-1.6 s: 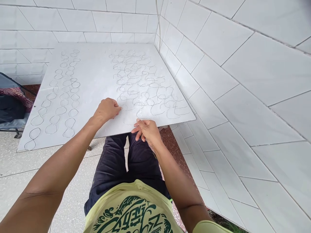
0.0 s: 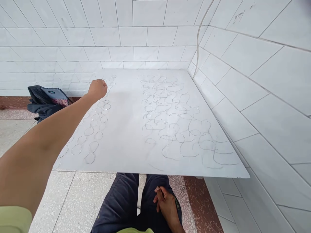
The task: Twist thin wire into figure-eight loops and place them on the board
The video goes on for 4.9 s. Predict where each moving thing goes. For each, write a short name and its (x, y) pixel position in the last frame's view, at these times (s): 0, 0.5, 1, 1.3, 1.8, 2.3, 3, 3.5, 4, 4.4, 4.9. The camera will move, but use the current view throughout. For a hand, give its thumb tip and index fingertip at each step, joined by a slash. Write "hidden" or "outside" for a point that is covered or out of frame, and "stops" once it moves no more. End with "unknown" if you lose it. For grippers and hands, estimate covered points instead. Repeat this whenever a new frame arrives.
thin wire piece: (111, 85) (113, 79) (115, 72) (123, 89) (137, 154) (143, 162) (138, 166) (139, 169) (127, 164) (126, 166) (125, 176)

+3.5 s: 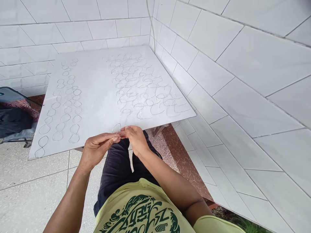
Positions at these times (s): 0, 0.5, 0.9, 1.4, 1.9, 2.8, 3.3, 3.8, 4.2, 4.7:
thin wire piece: (118, 130) (106, 127) (106, 131) (107, 137) (111, 138) (113, 138) (111, 144) (109, 138) (107, 140) (111, 138)
left hand: (118, 139)/(119, 136) (110, 134)/(112, 132) (105, 132)/(109, 136) (104, 131)/(107, 129) (106, 134)/(108, 132) (113, 133)/(115, 135) (113, 133)/(112, 139) (113, 147)/(117, 142) (111, 150)/(112, 149) (104, 142)/(107, 129)
right hand: (124, 126)/(121, 130) (119, 131)/(118, 134) (119, 134)/(119, 137) (114, 141)/(113, 143) (118, 140)/(118, 143) (118, 139)/(115, 145) (115, 147)/(118, 152) (117, 147)/(121, 153) (113, 153)/(119, 156) (118, 143)/(123, 148)

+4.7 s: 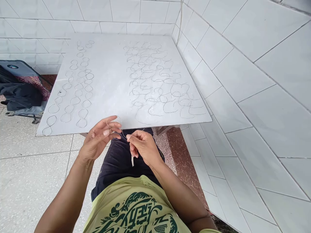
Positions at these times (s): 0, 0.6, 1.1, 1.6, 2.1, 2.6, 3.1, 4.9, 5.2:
thin wire piece: (121, 129) (121, 131) (119, 128) (123, 131) (119, 131) (119, 127) (118, 125) (121, 48) (121, 48)
left hand: (113, 131)/(117, 118) (112, 131)/(116, 113) (122, 131)/(124, 133) (123, 137)/(125, 142) (122, 134)/(123, 139) (121, 129)/(124, 130) (118, 129)/(121, 126) (101, 37)/(99, 41) (74, 34)/(72, 40)
right hand: (126, 135)/(130, 141) (125, 140)/(129, 144) (125, 135)/(127, 142) (128, 136)/(129, 135) (129, 134)/(130, 138) (129, 132)/(128, 137) (133, 131)/(129, 136) unknown

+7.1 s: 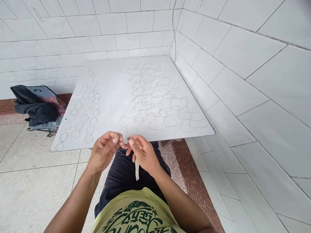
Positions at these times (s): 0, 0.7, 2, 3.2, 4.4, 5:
thin wire piece: (124, 131) (127, 149) (121, 147) (119, 156) (121, 154) (118, 155)
left hand: (119, 139)/(119, 139) (128, 150)/(129, 146) (120, 152)/(124, 150) (119, 161)/(120, 159) (113, 151)/(116, 148) (110, 147)/(114, 146)
right hand: (130, 141)/(127, 142) (133, 150)/(137, 159) (132, 144)/(131, 151) (128, 148)/(129, 158) (129, 151)/(132, 159) (131, 153)/(127, 159)

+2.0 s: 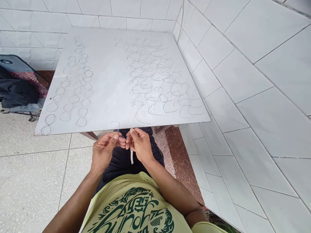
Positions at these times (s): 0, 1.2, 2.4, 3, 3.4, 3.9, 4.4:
thin wire piece: (119, 131) (117, 140) (119, 139) (116, 139) (119, 135) (122, 134) (120, 139)
left hand: (118, 136)/(121, 135) (117, 146)/(118, 143) (111, 135)/(114, 132) (107, 131)/(111, 130) (110, 129)/(113, 127) (109, 123)/(118, 122) (119, 128)/(119, 131)
right hand: (131, 128)/(129, 136) (126, 132)/(127, 143) (128, 135)/(130, 143) (131, 137)/(125, 143) (133, 134)/(128, 142) (135, 133)/(130, 139) (134, 136)/(130, 145)

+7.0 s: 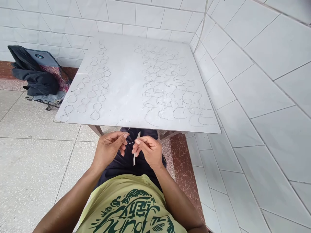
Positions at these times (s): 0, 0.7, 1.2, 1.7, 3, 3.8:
thin wire piece: (127, 135) (126, 68) (136, 53) (135, 46) (139, 44) (139, 44)
thin wire piece: (102, 45) (102, 45) (102, 45) (102, 45) (102, 46) (104, 32)
left hand: (129, 136)/(129, 137) (124, 70)/(123, 73) (136, 52)/(134, 53) (133, 50)/(130, 52) (105, 51)/(99, 48) (101, 33)/(102, 35)
right hand: (137, 140)/(136, 143) (153, 144)/(149, 150) (154, 141)/(150, 147) (154, 141)/(150, 147) unknown

